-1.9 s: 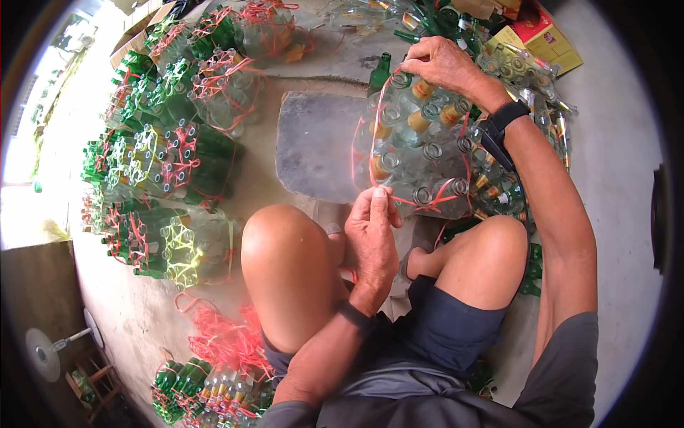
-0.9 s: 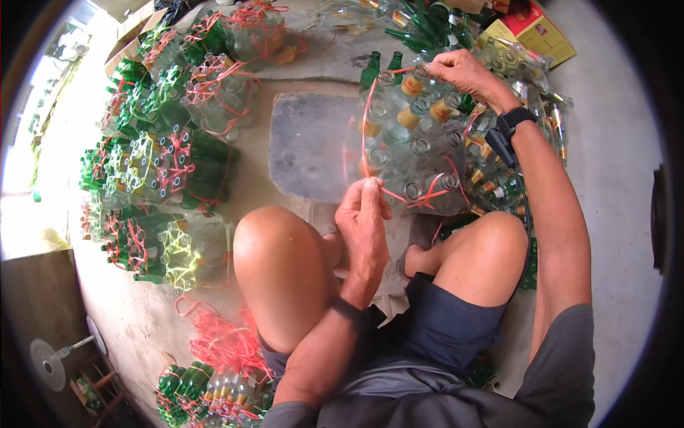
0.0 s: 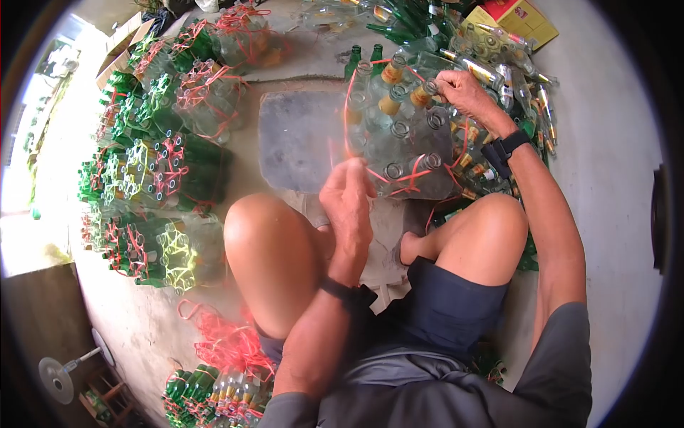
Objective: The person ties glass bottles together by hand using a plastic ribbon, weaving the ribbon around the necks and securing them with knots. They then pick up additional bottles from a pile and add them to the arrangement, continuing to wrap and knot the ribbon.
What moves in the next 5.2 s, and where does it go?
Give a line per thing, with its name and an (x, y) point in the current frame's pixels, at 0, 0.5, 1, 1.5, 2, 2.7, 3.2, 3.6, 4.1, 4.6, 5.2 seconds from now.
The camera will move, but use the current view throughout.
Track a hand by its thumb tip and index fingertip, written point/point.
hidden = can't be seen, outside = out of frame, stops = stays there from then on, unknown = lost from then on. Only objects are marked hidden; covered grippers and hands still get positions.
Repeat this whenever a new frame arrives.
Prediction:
red plastic ribbon: (351, 152) (377, 174) (389, 178) stops
left hand: (357, 159)/(367, 162) (366, 178)/(375, 184) (427, 173)/(413, 149) (427, 170)/(418, 152) (425, 171)/(415, 151) (423, 171)/(414, 150) (429, 174)/(419, 152) (423, 173)/(416, 166) (424, 170)/(420, 156) stops
right hand: (434, 80)/(440, 92) (448, 114)/(453, 116) (448, 150)/(449, 151) (445, 159)/(449, 161) (448, 170)/(451, 170) (438, 185)/(440, 184) (427, 181)/(425, 175) (422, 163)/(423, 158) (419, 145)/(429, 138) (435, 144)/(443, 142) (441, 172)/(444, 178)

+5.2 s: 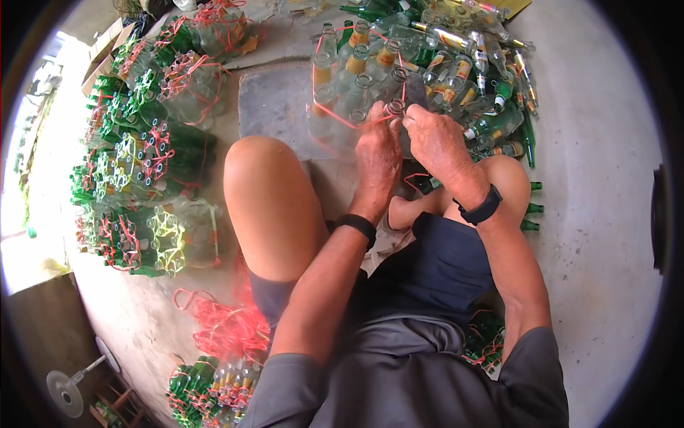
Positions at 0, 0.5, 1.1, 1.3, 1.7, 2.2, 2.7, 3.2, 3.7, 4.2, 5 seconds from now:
left hand: (395, 118)/(385, 102) (389, 134)/(378, 111) (391, 134)/(397, 139) (380, 128)/(386, 134) (372, 125)/(371, 137) (369, 123)/(372, 135) (367, 124)/(376, 136) (368, 124)/(382, 138) (374, 123)/(387, 132) (378, 122)/(393, 129) (380, 121)/(395, 129)
right hand: (409, 116)/(414, 122) (410, 138)/(413, 143) (400, 186)/(402, 184) (410, 158)/(406, 152) (380, 105)/(374, 102) (380, 113)/(377, 115) (382, 110)/(376, 108) (378, 103)/(376, 98) (383, 79)/(383, 73) (390, 81)/(385, 66) (383, 84)/(361, 67)

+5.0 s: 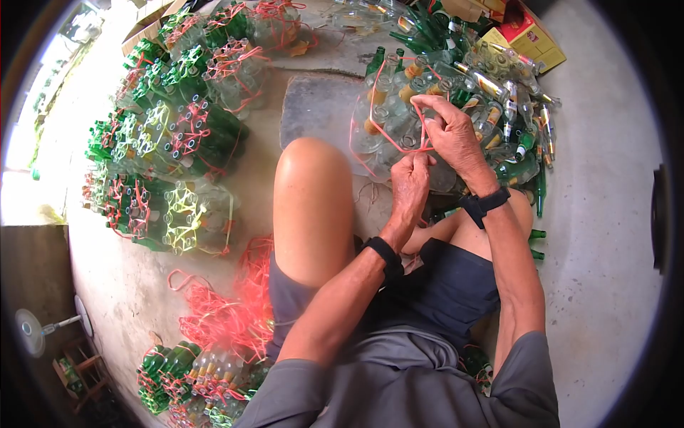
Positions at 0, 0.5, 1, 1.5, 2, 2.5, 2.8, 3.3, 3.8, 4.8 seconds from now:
red plastic ribbon: (414, 150) (414, 150) (414, 150) (414, 151) (411, 152) (411, 152) (409, 152) (410, 147) (409, 150) (421, 130)
left hand: (423, 150)/(433, 160) (423, 150)/(433, 161) (423, 149)/(434, 161) (423, 149)/(432, 161) (421, 152)/(429, 165) (415, 154)/(422, 168) (409, 152)/(414, 160) (409, 152)/(409, 162) (409, 158)/(403, 169) (409, 121)/(399, 119)
right hand: (434, 118)/(418, 98) (422, 113)/(410, 97) (420, 113)/(410, 97) (419, 113)/(410, 101) (417, 116)/(409, 105) (420, 119)/(406, 105) (429, 127)/(411, 98) (428, 143)/(414, 101) (428, 141)/(414, 102) (427, 136)/(414, 103)

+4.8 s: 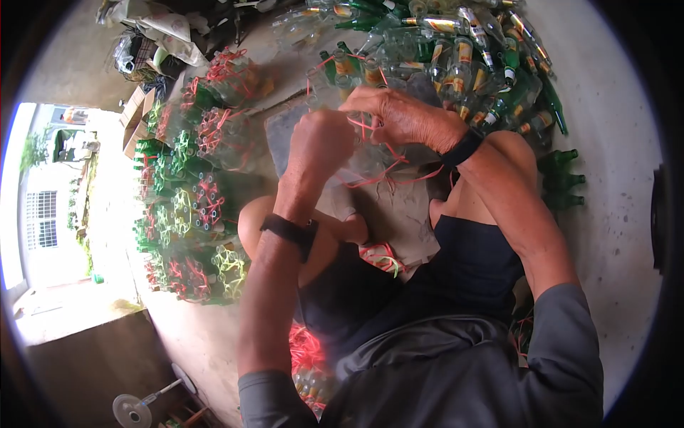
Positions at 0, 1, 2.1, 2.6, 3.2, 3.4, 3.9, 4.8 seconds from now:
red plastic ribbon: (363, 126) (361, 129) (345, 148) (349, 147) (349, 145) (347, 144) (351, 135) (353, 130)
left hand: (345, 126)/(338, 128) (336, 142)/(334, 145) (339, 149)/(345, 150) (342, 142)/(346, 151) (341, 144)/(349, 152) (339, 142)/(347, 151) (340, 137)/(350, 147) (341, 138)/(351, 147)
right hand: (376, 127)/(342, 106) (368, 131)/(340, 107) (353, 125)/(338, 131) (363, 124)/(341, 141) (360, 123)/(357, 120) (353, 127)/(356, 120) (365, 104)/(364, 95) (349, 92)/(354, 89)

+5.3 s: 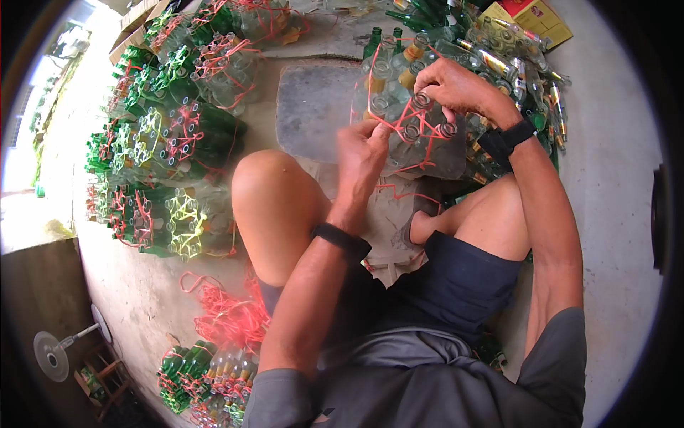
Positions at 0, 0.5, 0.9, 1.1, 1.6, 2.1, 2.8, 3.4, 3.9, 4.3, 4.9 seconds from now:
left hand: (387, 118)/(390, 132) (383, 121)/(383, 123) (376, 117)/(374, 119) (378, 115)/(370, 119) (384, 90)/(376, 94) (374, 88)/(372, 85) (367, 95)/(365, 92) (364, 97)/(365, 99) (373, 98)/(371, 100) (371, 96)/(368, 103) (380, 90)/(377, 97)
right hand: (433, 92)/(424, 97) (405, 129)/(429, 99) (398, 123)/(422, 87) (407, 116)/(424, 100) (405, 120)/(424, 94) (407, 124)/(425, 89) (407, 123)/(424, 89) (408, 120)/(424, 88) (401, 97)/(385, 88) (396, 103)/(372, 99) (404, 102)/(407, 96)

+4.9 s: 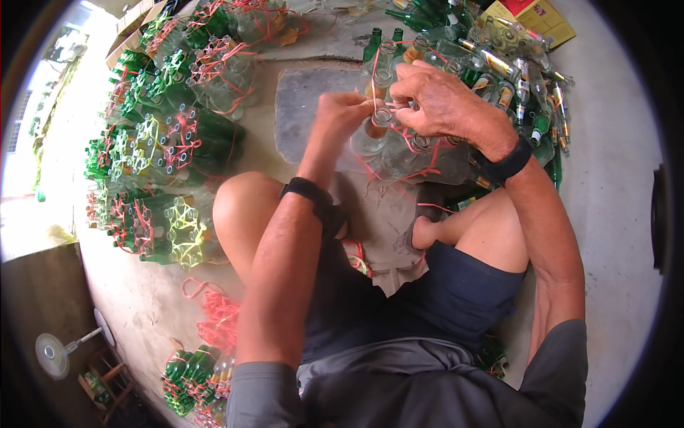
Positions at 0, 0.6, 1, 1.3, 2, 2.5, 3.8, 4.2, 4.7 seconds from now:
red plastic ribbon: (401, 124) (408, 118) (410, 117) (409, 116) (409, 116) (408, 118) (424, 110) stops
left hand: (382, 97)/(378, 104) (386, 99)/(386, 106) (385, 99)/(383, 110) (373, 104)/(374, 111) (362, 98)/(356, 99) (364, 85)/(370, 67) (384, 107)/(388, 87) (393, 116)/(392, 99) (395, 114)/(393, 99)
right hand: (407, 111)/(410, 104) (436, 111)/(456, 115) (439, 95)/(447, 101) (443, 102)/(447, 112) (437, 105)/(438, 113) (428, 155)/(434, 136) (457, 133)/(458, 117) (462, 123)/(464, 111) (436, 135)/(445, 126)

